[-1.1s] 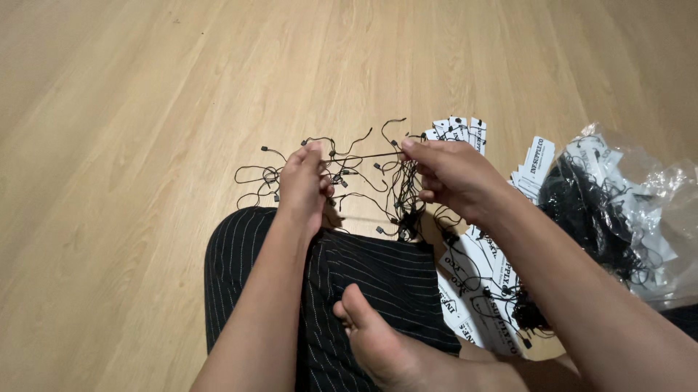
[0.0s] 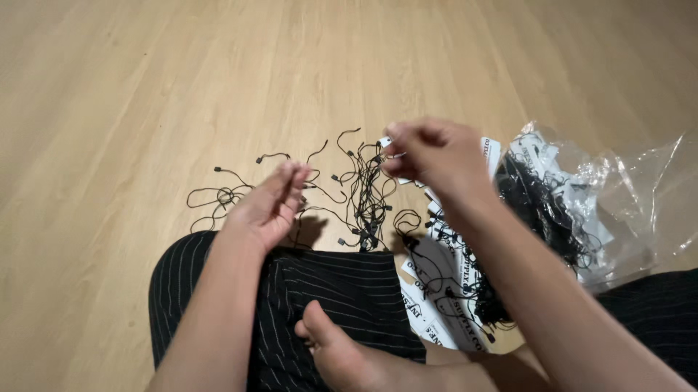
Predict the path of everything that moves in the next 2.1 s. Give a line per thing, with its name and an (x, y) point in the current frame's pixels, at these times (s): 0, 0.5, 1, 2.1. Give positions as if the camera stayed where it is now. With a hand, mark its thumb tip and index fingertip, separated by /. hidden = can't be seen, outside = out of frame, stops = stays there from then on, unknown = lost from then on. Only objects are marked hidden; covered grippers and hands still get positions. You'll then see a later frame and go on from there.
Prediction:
left hand: (286, 167)/(292, 168) (266, 159)/(316, 164) (255, 147)/(318, 148) (306, 193)/(296, 185)
right hand: (390, 126)/(391, 137) (322, 183)/(318, 172) (329, 152)/(333, 160) (371, 194)/(373, 199)

